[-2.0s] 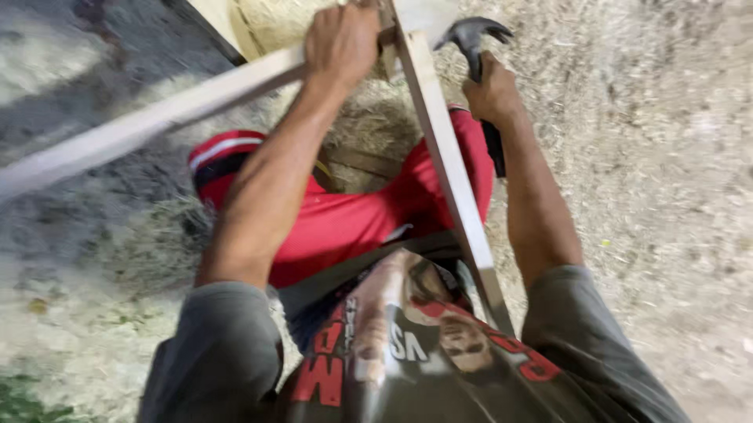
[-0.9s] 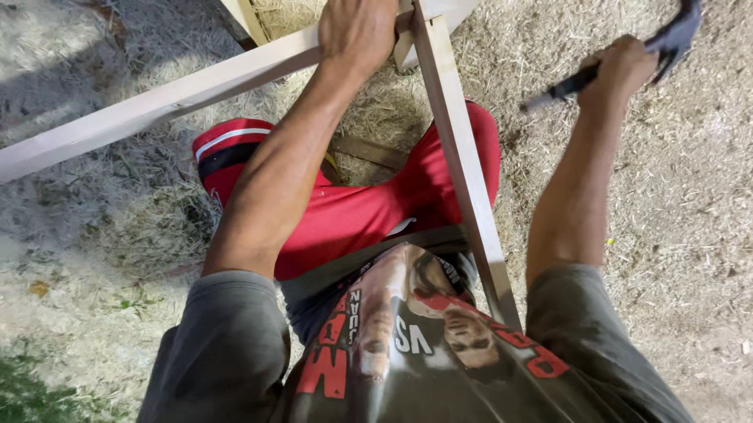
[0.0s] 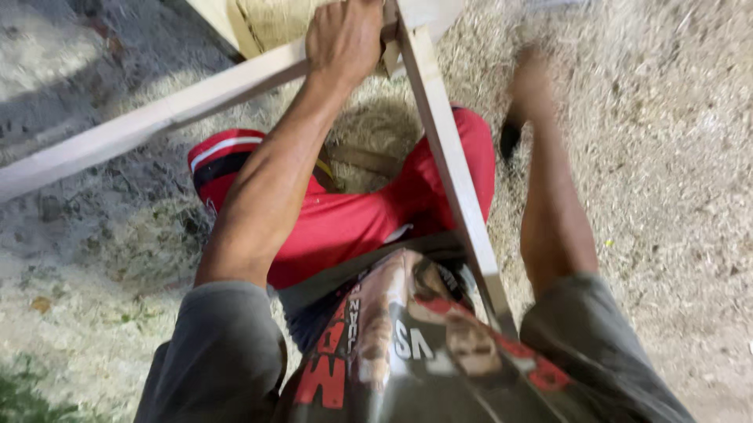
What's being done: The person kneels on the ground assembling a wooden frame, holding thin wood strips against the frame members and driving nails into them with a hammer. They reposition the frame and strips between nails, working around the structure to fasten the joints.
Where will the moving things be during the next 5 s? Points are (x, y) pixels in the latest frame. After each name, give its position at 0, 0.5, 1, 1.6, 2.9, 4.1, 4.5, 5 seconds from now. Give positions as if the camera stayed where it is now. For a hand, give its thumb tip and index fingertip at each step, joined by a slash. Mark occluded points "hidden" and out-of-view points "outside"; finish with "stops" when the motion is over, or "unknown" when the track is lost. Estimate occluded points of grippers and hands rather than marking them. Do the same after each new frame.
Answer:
black claw hammer: (524, 82) (505, 64) (495, 67) (521, 71) (626, 50) (536, 58) (543, 64) (540, 64)
left hand: (358, 16)/(362, 7) (350, 18)/(355, 12) (363, 6)/(362, 10) (342, 24)/(342, 9) (345, 26)/(347, 8) (358, 25)/(356, 13) (362, 24)/(360, 8) (367, 20)/(364, 27)
right hand: (550, 47)/(557, 45) (485, 60)/(496, 58) (479, 69)/(485, 68) (516, 82)/(513, 88) (586, 65)/(630, 38) (551, 61)/(576, 15) (538, 81)/(558, 40) (524, 75)/(542, 45)

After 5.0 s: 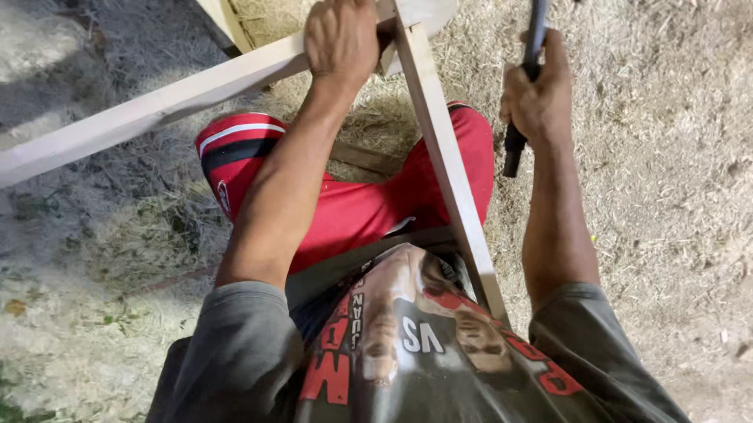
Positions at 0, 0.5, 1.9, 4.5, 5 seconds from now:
black claw hammer: (532, 59) (529, 60) (527, 62) (490, 68) (488, 76)
pale wooden frame: (412, 42) (414, 44) (414, 44) (408, 52) (417, 57)
left hand: (361, 12)/(358, 19) (342, 21)/(345, 20) (353, 30)/(353, 24) stops
right hand: (517, 70)/(534, 40) (510, 70)/(513, 60) (509, 74)/(515, 67) (497, 83)/(503, 69) (488, 90)/(494, 76)

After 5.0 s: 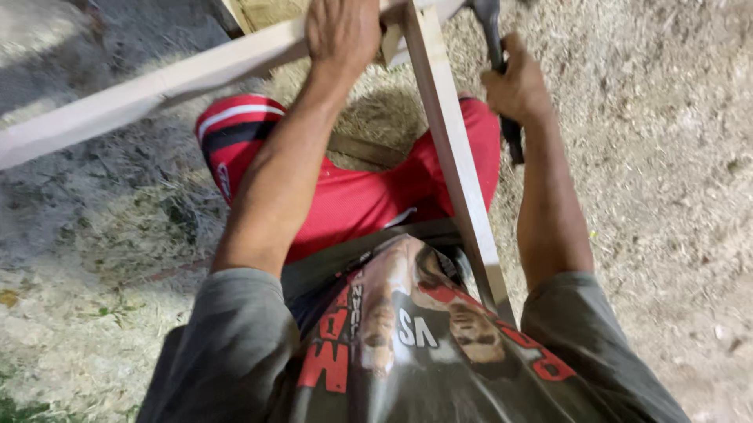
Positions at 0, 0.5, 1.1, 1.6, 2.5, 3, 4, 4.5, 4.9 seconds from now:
black claw hammer: (497, 56) (488, 62) (503, 66) (508, 108) outside outside outside outside outside
pale wooden frame: (424, 33) (419, 34) (401, 59) (386, 112) (523, 357) (533, 403) stops
left hand: (358, 5)/(361, 4) (360, 4)/(360, 4) (447, 20)/outside (435, 34)/(427, 23) outside outside outside outside outside
right hand: (496, 71)/(503, 56) (477, 75)/(483, 65) (491, 85)/(498, 75) (496, 120)/(500, 122) outside outside outside outside outside

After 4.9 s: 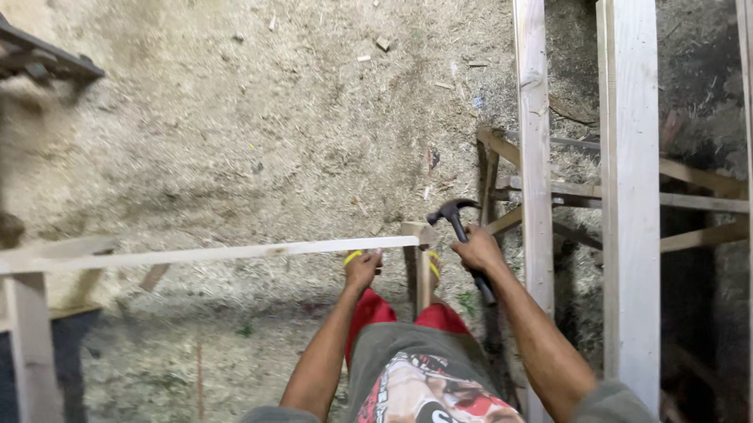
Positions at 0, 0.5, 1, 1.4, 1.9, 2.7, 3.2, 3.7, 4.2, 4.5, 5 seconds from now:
black claw hammer: (462, 236) (473, 218) (461, 184) (449, 201) (440, 203) (435, 207) (437, 217) (441, 200) (440, 196) stops
pale wooden frame: (224, 253) (224, 253) (313, 259) (311, 263) (307, 267) stops
left hand: (386, 241)/(388, 248) (427, 265)/(415, 266) (447, 263)/(421, 254) (440, 271)/(424, 257) (441, 278)/(427, 266) (439, 284)/(423, 270) (439, 284)/(422, 270) (441, 286)/(429, 287) stops
right hand: (455, 242)/(465, 234) (468, 227)/(476, 221) (445, 190)/(456, 183) (461, 209)/(455, 205) (457, 211)/(446, 204) (451, 216)/(444, 213) (453, 217)/(446, 212) (455, 227)/(441, 218) (453, 225)/(449, 221) (463, 204)/(442, 195) (466, 205)/(456, 199)

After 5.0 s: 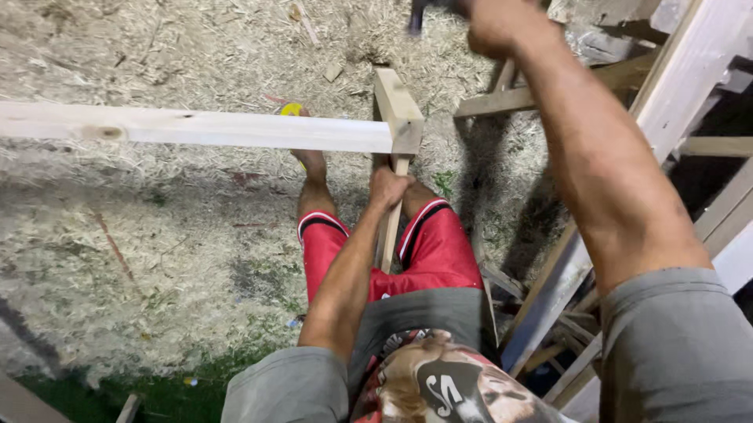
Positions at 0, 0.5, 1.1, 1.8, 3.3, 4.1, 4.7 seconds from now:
black claw hammer: (453, 6) (444, 3) (440, 38) (437, 72) (462, 58) outside (455, 60)
pale wooden frame: (212, 128) (202, 128) (212, 128) (218, 125) (224, 114) stops
left hand: (420, 171)/(403, 170) (421, 172)/(401, 171) (421, 173)/(403, 172) (423, 165)/(403, 161) (427, 165)/(386, 141) (421, 150)/(410, 146) (421, 142)/(408, 130)
right hand: (491, 35)/(474, 20) (479, 29)/(446, 6) (498, 5)/outside (467, 77)/(443, 53) (473, 73)/(477, 51) (488, 19)/outside (470, 60)/(449, 44)

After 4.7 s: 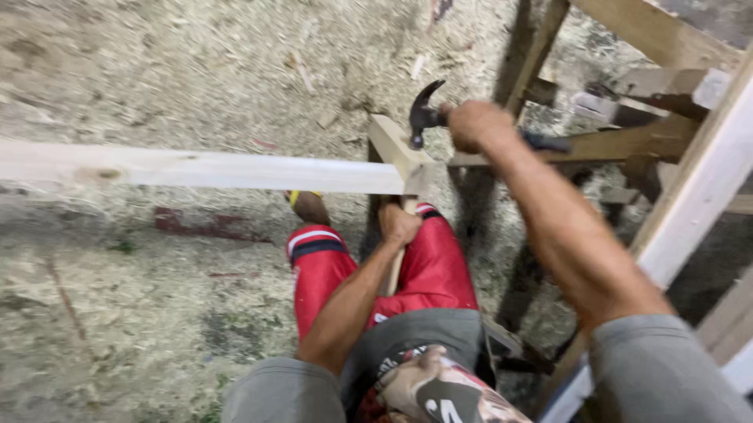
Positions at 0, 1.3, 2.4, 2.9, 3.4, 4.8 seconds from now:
black claw hammer: (453, 121) (452, 122) (492, 180) (462, 63) (483, 24) (394, 162)
pale wooden frame: (214, 169) (218, 170) (164, 171) (211, 172) (213, 174) outside
left hand: (420, 199)/(406, 187) (421, 203)/(408, 207) (428, 247)/(381, 217) (429, 206)/(400, 188) (420, 195)/(409, 190) (354, 183)/(326, 155)
right hand: (468, 122)/(447, 106) (470, 129)/(461, 105) (489, 194)/(492, 167) (468, 90)/(461, 61) (469, 45)/(473, 9) (340, 168)/(354, 137)

